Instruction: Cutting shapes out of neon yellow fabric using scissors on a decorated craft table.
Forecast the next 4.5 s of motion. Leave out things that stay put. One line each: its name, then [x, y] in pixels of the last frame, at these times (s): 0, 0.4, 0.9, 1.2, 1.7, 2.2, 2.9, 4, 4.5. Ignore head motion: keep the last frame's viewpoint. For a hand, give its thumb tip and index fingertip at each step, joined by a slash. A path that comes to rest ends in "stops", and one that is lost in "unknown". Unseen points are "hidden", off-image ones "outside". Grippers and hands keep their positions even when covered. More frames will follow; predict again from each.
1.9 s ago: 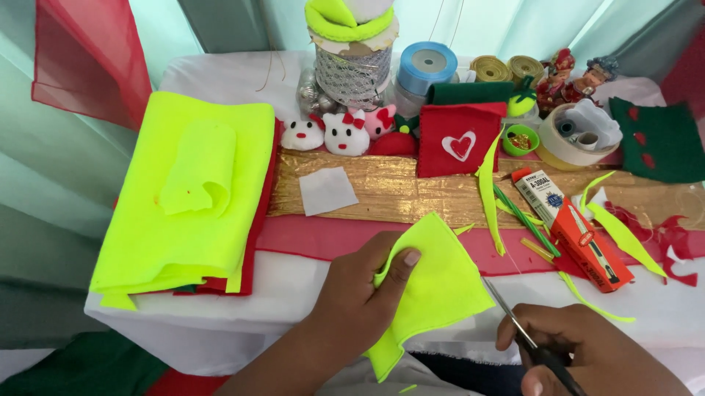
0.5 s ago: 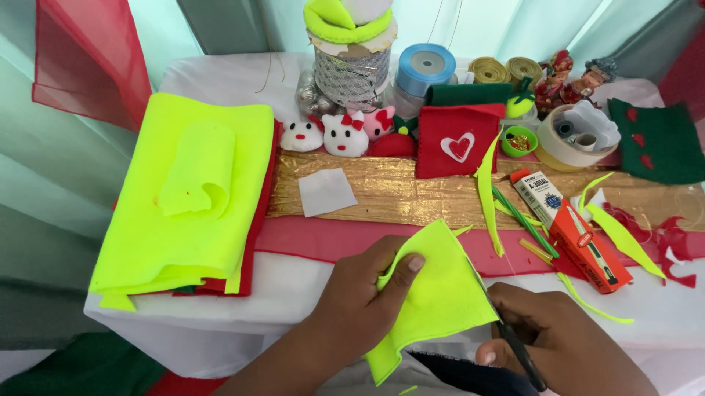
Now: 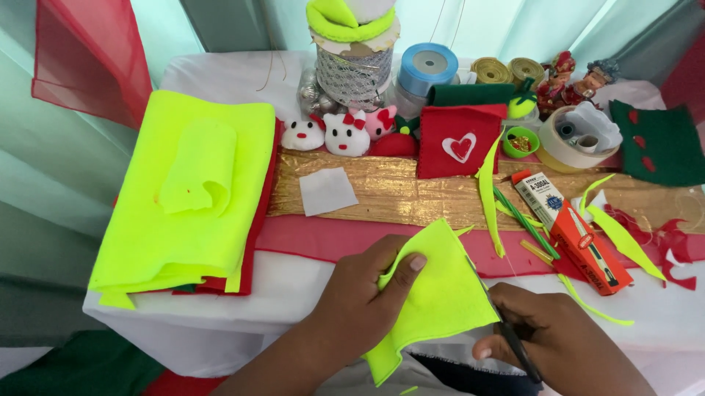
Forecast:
neon yellow fabric rectangle: [434, 295] [434, 292] [439, 306] [439, 305] [438, 305] [438, 304] [436, 304] [431, 313] [430, 312]
black-handled scissors: [503, 324] [512, 329] [510, 327] [500, 322] [499, 318] [499, 316] [507, 322] [491, 308] [489, 307]
left hand: [419, 257]/[424, 255] [418, 255]/[422, 262] [427, 267]/[428, 274] [428, 268]/[425, 280] [428, 268]/[425, 279] [427, 266]/[423, 280] [426, 265]/[421, 281] [431, 270]/[429, 288] [431, 270]/[416, 294]
right hand: [463, 339]/[506, 334] [473, 344]/[498, 339] [473, 344]/[463, 316] [457, 342]/[446, 308] [463, 339]/[453, 294] [464, 341]/[463, 299] [467, 339]/[472, 319] [455, 321]/[474, 316] [454, 323]/[470, 309]

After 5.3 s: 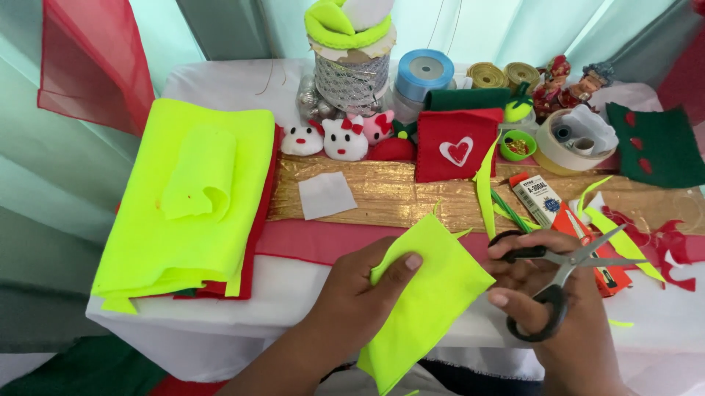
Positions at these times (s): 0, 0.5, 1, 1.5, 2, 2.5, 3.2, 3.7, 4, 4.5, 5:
neon yellow fabric rectangle: [425, 297] [460, 308] [461, 303] [443, 308] [408, 315] [360, 325] [456, 324] [463, 279] [468, 292] [456, 349] [471, 328]
black-handled scissors: [562, 270] [614, 275] [584, 270] [534, 291] [487, 359] [495, 332] [578, 273] [651, 269] [671, 293] [542, 301] [580, 280]
left hand: [417, 256]/[421, 272] [426, 278]/[427, 292] [423, 269]/[416, 288] [421, 271]/[435, 267] [398, 262]/[415, 250] [409, 282]/[429, 243] [433, 317]/[446, 248] [364, 246]/[361, 203] [375, 270]/[381, 201] [466, 331]/[446, 209] [443, 327]/[463, 256]
right hand: [488, 291]/[518, 242] [522, 267]/[585, 237] [511, 280]/[546, 239] [475, 313]/[501, 269] [442, 375]/[442, 346] [445, 355]/[448, 320] [512, 282]/[548, 263] [575, 263]/[612, 255] [604, 292]/[603, 291] [470, 316]/[508, 273] [507, 301]/[550, 251]

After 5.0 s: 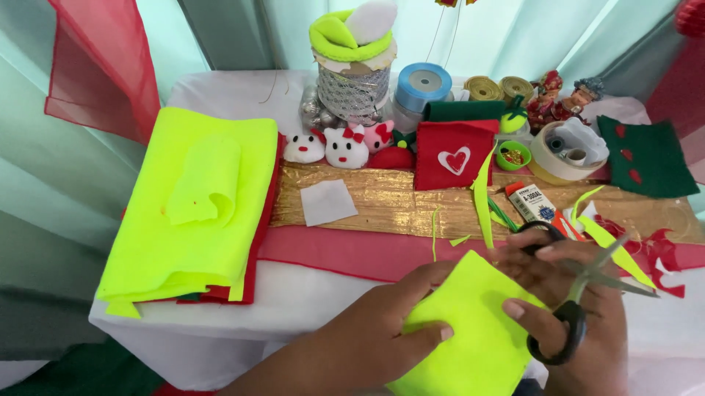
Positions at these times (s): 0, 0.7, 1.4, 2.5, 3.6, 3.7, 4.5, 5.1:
neon yellow fabric rectangle: [471, 330] [407, 268] [382, 248] stops
black-handled scissors: [575, 284] [561, 247] [628, 249] [541, 271] [593, 252] [589, 251] [621, 244] [621, 244]
orange and white cutter box: [545, 220] [545, 220] [545, 220] [486, 236] [453, 247] stops
green pencil: [504, 217] [504, 217] [504, 217] [504, 217] [504, 217] [504, 217] [504, 217] [553, 224]
left hand: [445, 329]/[463, 260] [325, 248]/[328, 184] [442, 310]/[444, 269] [402, 281]/[418, 240] [443, 297]/[453, 262] [444, 297]/[453, 262] stops
right hand: [506, 304]/[546, 256] [514, 251]/[549, 223] [583, 252]/[618, 229] [486, 286]/[522, 250] [530, 253]/[562, 237] [535, 257]/[564, 237] [603, 262]/[625, 223] [553, 244]/[558, 245]

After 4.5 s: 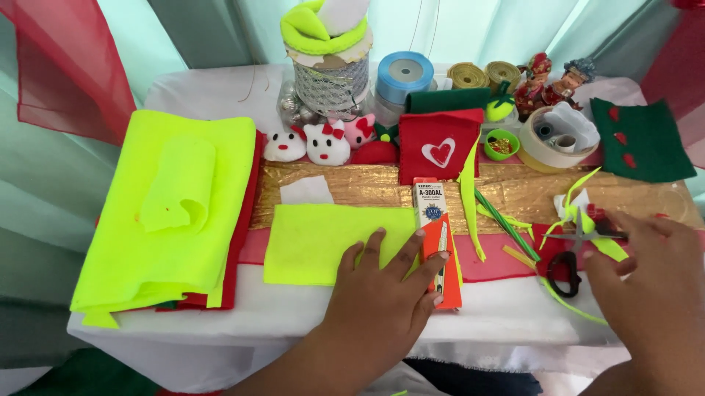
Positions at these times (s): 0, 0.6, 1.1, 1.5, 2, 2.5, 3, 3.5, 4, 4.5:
orange and white cutter box: [437, 243] [437, 243] [437, 243] [437, 243] [437, 243] [437, 243] [437, 243] [437, 243] [424, 242] [417, 232]
green pencil: [507, 225] [520, 219] [493, 225] [483, 236] [494, 274] [495, 239] [484, 244] [499, 329] [582, 258] [530, 228]
left hand: [431, 294]/[440, 259] [433, 293]/[441, 257] [431, 295]/[442, 258] [434, 294]/[441, 255] [434, 296]/[441, 255] [433, 295]/[440, 256] [434, 296]/[440, 256] [433, 296]/[439, 256] [434, 292]/[424, 258] [408, 280]/[391, 233]
right hand: [593, 251]/[616, 210] [541, 234]/[547, 235] [502, 245]/[514, 230] [488, 247]/[494, 233] [494, 281]/[497, 274] [505, 250]/[510, 235] [493, 258]/[492, 242] [510, 355]/[498, 331] [578, 264]/[583, 260] [546, 265]/[521, 237]

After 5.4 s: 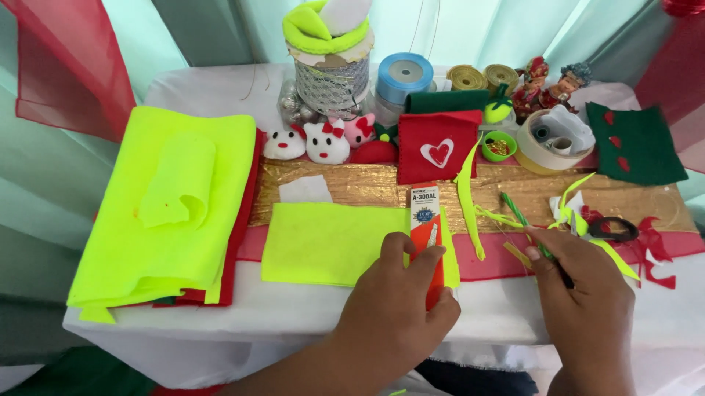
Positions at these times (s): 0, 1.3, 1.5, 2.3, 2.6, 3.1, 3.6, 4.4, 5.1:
neon yellow fabric rectangle: [359, 244] [342, 245] stops
green pencil: [527, 228] [526, 229] [529, 230] [514, 243] [475, 227] [468, 243] [473, 265] [474, 225] [481, 269]
left hand: [448, 294]/[437, 251] [418, 272]/[418, 231] [434, 279]/[425, 237] stops
right hand: [534, 253]/[531, 232] [538, 258]/[538, 241] [542, 261]/[540, 242] [534, 261]/[533, 247] [489, 242]/[482, 227] [468, 249]/[459, 237] [478, 281]/[474, 270] [482, 235]/[475, 223] [492, 283]/[484, 266]

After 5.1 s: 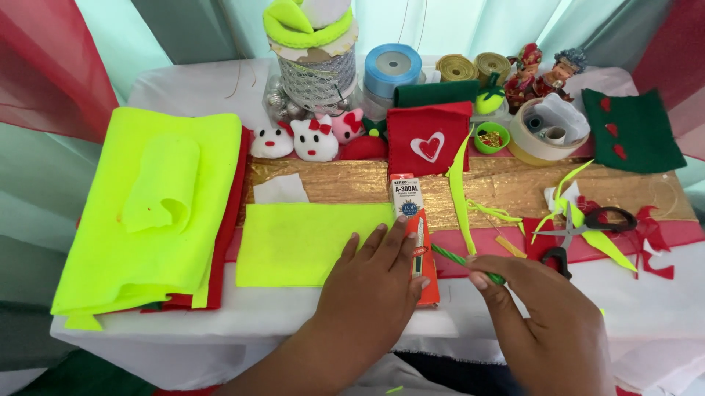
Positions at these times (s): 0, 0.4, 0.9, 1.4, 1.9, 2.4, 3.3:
neon yellow fabric rectangle: [333, 244] [333, 244] [333, 244] [333, 244] [333, 244] [333, 244] [362, 262]
black-handled scissors: [575, 233] [575, 233] [575, 233] [575, 233] [575, 233] [575, 233] [598, 238]
orange and white cutter box: [414, 239] [414, 239] [405, 236] [400, 228] [421, 206] [448, 239] [448, 239]
green pencil: [468, 264] [477, 288] [522, 237] [517, 220] [476, 207] stops
left hand: [422, 280]/[413, 235] [421, 280]/[411, 236] [436, 288]/[392, 234] [419, 286]/[393, 238] [419, 281]/[412, 241] [391, 268]/[418, 235] [380, 257]/[369, 247]
right hand: [478, 278]/[472, 262] [491, 299]/[482, 289] [547, 249]/[549, 242] [521, 237]/[516, 226] [468, 262]/[468, 237] [560, 240]/[575, 214] [607, 261]/[614, 216]

